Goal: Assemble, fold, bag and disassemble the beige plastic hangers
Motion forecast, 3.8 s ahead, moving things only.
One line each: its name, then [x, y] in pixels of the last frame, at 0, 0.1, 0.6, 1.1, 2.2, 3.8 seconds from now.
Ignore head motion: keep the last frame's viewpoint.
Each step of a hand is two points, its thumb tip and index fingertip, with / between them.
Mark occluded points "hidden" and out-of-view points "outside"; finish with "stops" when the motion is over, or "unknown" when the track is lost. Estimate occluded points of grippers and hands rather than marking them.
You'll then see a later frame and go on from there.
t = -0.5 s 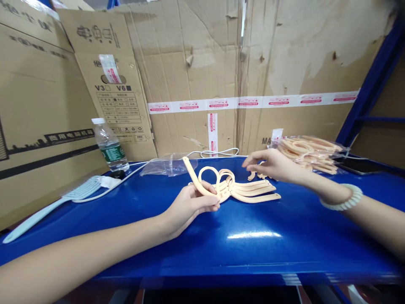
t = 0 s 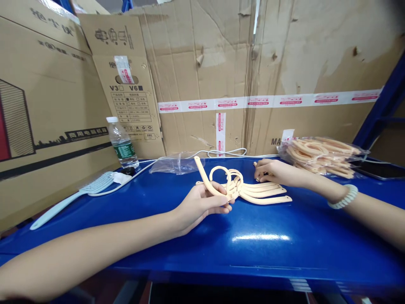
beige hanger body with hook and one arm: [216, 190] [216, 190] [215, 189] [214, 193] [216, 193] [225, 178]
beige curved hanger arm: [258, 185] [258, 185] [241, 160] [247, 170] [254, 177] [252, 181]
left hand: [233, 200]/[225, 194] [233, 200]/[225, 195] [234, 198]/[226, 193] [237, 206]/[233, 200] [238, 201]/[229, 198] [210, 191]/[207, 194]
right hand: [258, 177]/[258, 181] [257, 171]/[256, 176] [256, 159]/[253, 161] [242, 195]/[241, 189] [237, 205]/[239, 194] [267, 195]/[256, 185]

